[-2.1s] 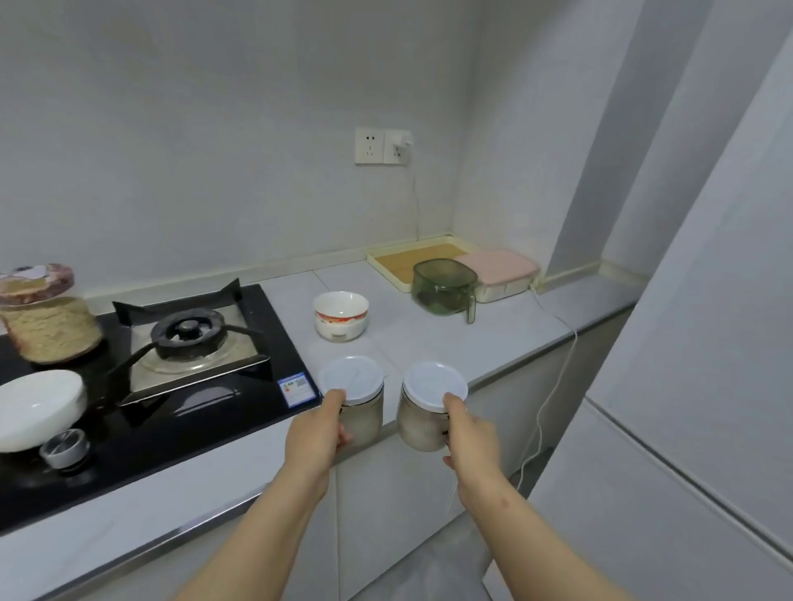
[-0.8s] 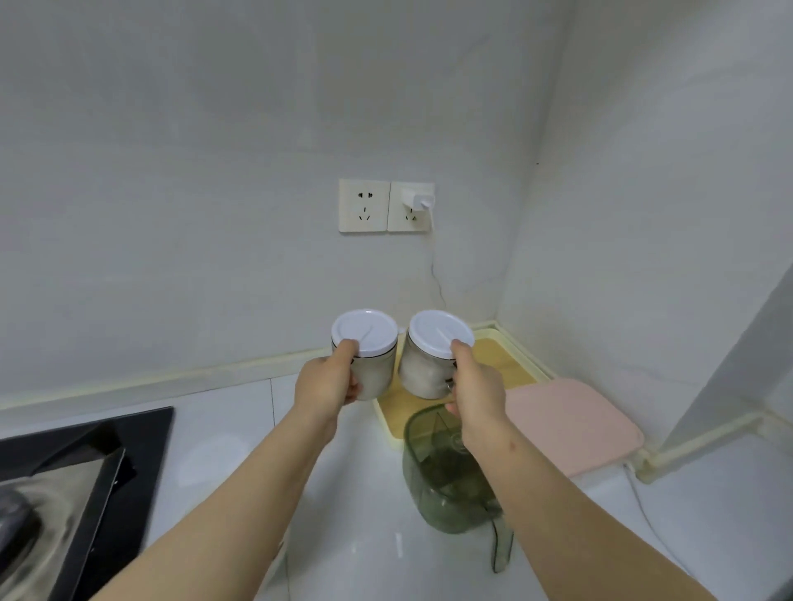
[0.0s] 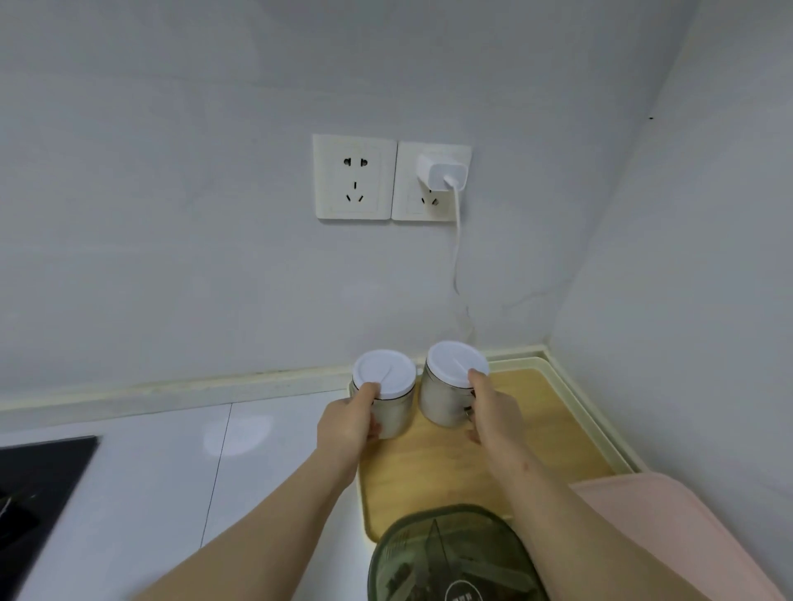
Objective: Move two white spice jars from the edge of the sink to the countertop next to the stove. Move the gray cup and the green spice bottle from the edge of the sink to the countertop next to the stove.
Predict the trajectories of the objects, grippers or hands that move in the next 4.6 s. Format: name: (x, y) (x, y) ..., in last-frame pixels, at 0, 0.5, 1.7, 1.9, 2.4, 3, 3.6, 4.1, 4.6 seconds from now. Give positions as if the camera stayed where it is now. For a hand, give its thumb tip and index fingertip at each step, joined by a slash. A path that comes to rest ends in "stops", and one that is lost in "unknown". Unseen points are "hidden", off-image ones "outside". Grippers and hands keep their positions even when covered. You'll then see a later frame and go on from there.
white-lidded spice jar: (385, 392) (382, 383) (380, 376) (379, 376) (381, 383) (381, 383) (381, 383) (381, 383) hidden
white-lidded spice jar: (451, 382) (439, 377) (435, 373) (435, 373) (440, 380) (440, 380) (440, 380) (440, 380) hidden
left hand: (375, 385)/(372, 414) (372, 382)/(373, 417) (359, 400)/(378, 407) (359, 398)/(375, 402) (363, 400)/(332, 392) (216, 555)/(235, 553) unknown
right hand: (470, 372)/(459, 406) (453, 373)/(457, 405) (448, 390)/(440, 401) (448, 389)/(438, 399) (471, 395)/(466, 401) (343, 566)/(327, 590) unknown

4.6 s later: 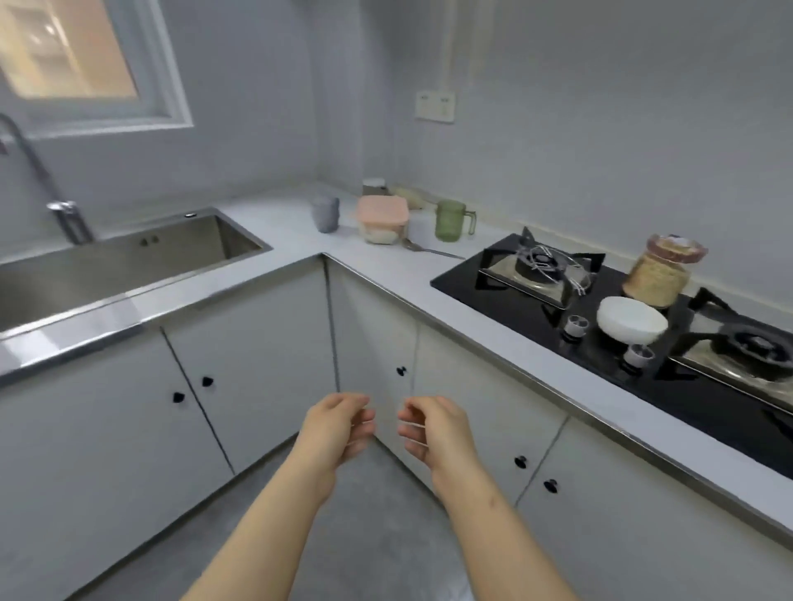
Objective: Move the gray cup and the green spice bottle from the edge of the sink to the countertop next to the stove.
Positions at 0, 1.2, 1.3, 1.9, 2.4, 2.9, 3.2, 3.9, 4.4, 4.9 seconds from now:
left hand: (362, 399)/(368, 401) outside outside outside outside outside outside outside outside outside
right hand: (407, 406)/(407, 406) outside outside outside outside outside outside outside outside outside

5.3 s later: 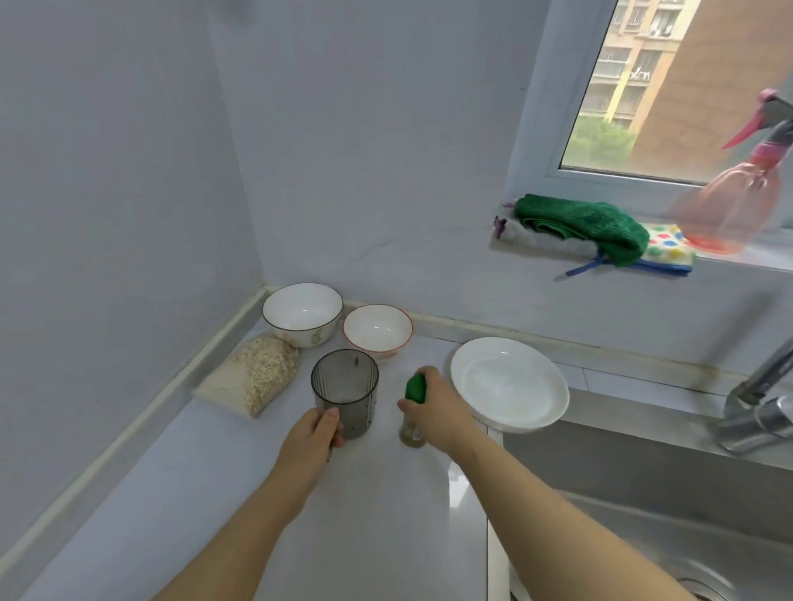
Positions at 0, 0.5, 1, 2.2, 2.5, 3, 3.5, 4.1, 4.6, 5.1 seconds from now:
gray translucent cup: (346, 393) (337, 435) (327, 527) hidden hidden hidden hidden hidden hidden hidden
green-capped spice bottle: (414, 410) (406, 484) outside hidden hidden hidden hidden hidden hidden hidden
left hand: (331, 405)/(341, 429) (316, 447)/(317, 480) (299, 539)/(286, 591) unknown
right hand: (398, 399)/(412, 377) (388, 473)/(411, 448) outside/(416, 591) unknown

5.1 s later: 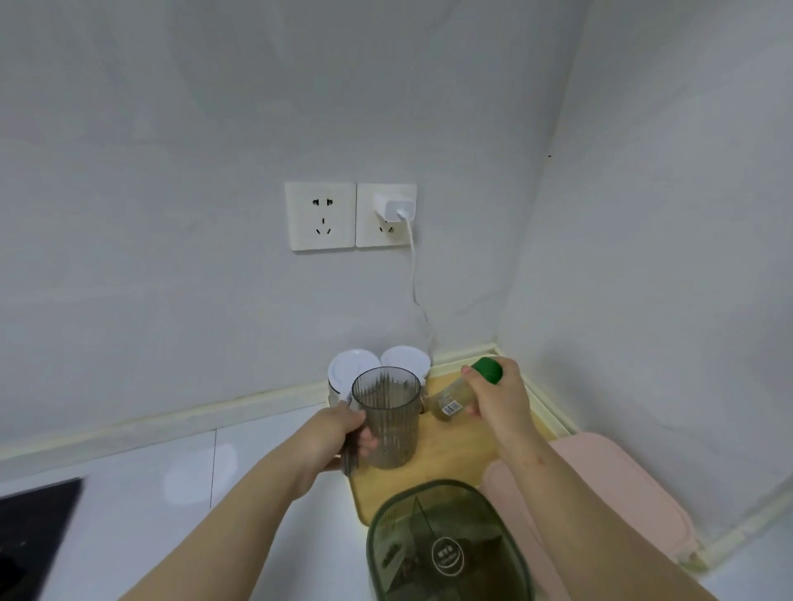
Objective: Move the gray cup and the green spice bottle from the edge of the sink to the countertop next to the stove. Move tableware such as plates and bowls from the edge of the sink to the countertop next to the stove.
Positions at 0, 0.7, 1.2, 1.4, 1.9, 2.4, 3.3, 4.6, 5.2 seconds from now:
gray translucent cup: (387, 416) (374, 444) (377, 446) (372, 435) (370, 430) (363, 427) (330, 477) hidden hidden
green-capped spice bottle: (465, 389) (429, 441) (424, 452) (417, 454) (387, 474) (372, 481) (348, 536) hidden hidden
left hand: (359, 406)/(368, 432) (348, 446)/(356, 477) (344, 441)/(347, 466) (343, 431)/(342, 453) (336, 430)/(338, 449) (319, 454)/(326, 460) (135, 538)/(152, 532) unknown
right hand: (464, 361)/(479, 355) (414, 422)/(426, 401) (407, 449)/(412, 422) (404, 454)/(410, 422) (368, 479)/(377, 440) (354, 485)/(357, 445) (198, 530)/(182, 542) unknown

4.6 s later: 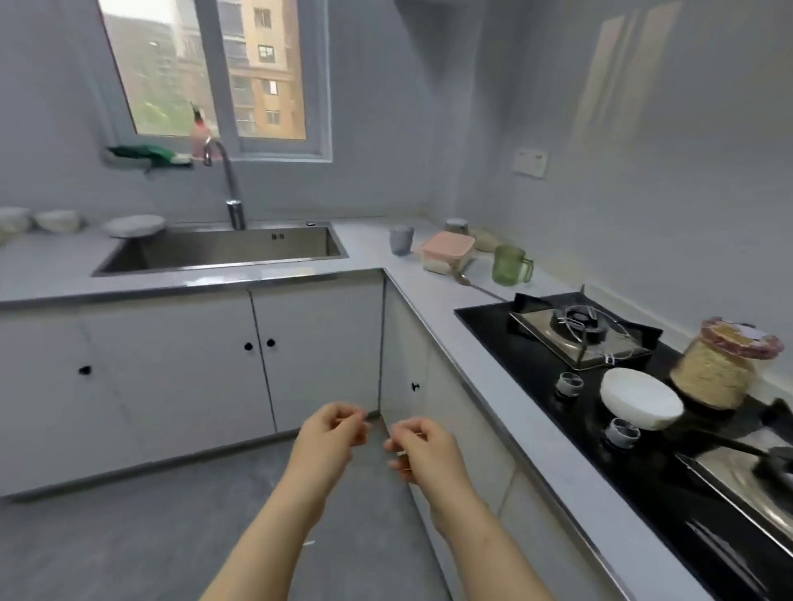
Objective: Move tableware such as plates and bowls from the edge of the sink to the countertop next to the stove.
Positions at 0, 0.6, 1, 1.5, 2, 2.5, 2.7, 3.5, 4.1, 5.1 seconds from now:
white plate: (134, 226) (134, 226) (134, 226) (134, 226) (134, 226) (134, 228) (126, 229) (26, 266) (32, 274) (36, 289)
white bowl with black rim: (12, 219) (12, 219) (12, 219) (12, 219) (12, 219) (12, 219) (12, 219) (12, 219) (12, 219) outside
left hand: (361, 414)/(369, 418) (108, 330)/(116, 328) (88, 268)/(95, 266) (32, 236)/(41, 236) (53, 228)/(59, 226) (67, 234)/(73, 232) (47, 233)/(50, 231) outside outside outside
right hand: (393, 431)/(391, 436) (150, 328)/(142, 329) (120, 267)/(115, 269) (62, 241)/(57, 242) (101, 230)/(100, 234) (130, 229)/(135, 234) (123, 229)/(127, 230) (51, 242)/(42, 244) (50, 246)/(43, 249) (69, 232)/(66, 226)

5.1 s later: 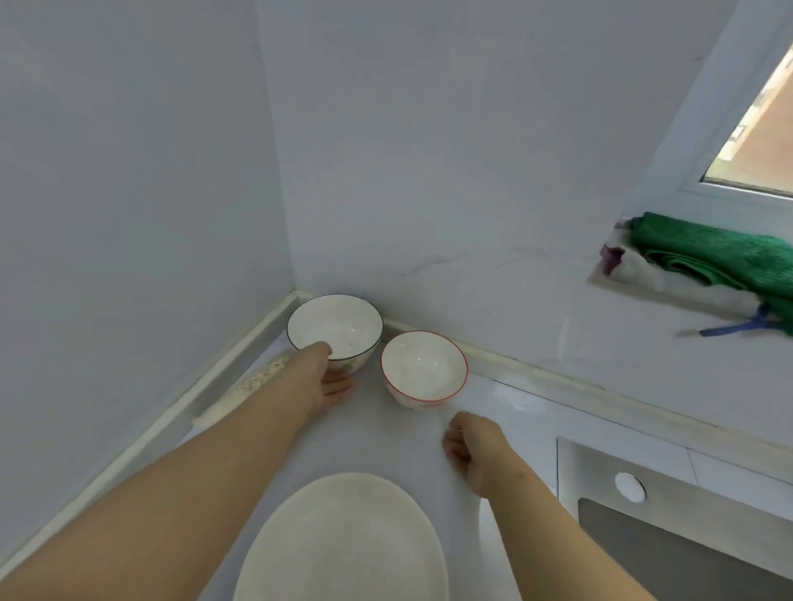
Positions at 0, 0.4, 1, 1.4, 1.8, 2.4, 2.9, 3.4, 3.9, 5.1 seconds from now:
white bowl with black rim: (335, 332) (332, 328) (336, 393) (346, 512) (345, 538) (357, 548) stops
white bowl with red rim: (424, 369) (424, 369) (424, 369) (424, 369) (424, 369) (424, 369) (424, 369) (418, 372) (407, 369) (359, 564)
left hand: (334, 354)/(337, 359) (321, 369)/(325, 353) (275, 438)/(286, 423) (275, 573)/(279, 545) outside/(280, 586) (307, 452)/(285, 478) (390, 380)/(371, 365) (386, 384)/(391, 366) (355, 370)/(359, 342) (284, 538)/(293, 532)
right hand: (453, 433)/(457, 431) (446, 437)/(450, 438) (438, 446)/(424, 455) (411, 541)/(407, 503) (418, 579)/(404, 530) (463, 500)/(451, 517) (483, 424)/(477, 433) (474, 407)/(464, 427) (489, 378)/(462, 383) (433, 589)/(427, 532)

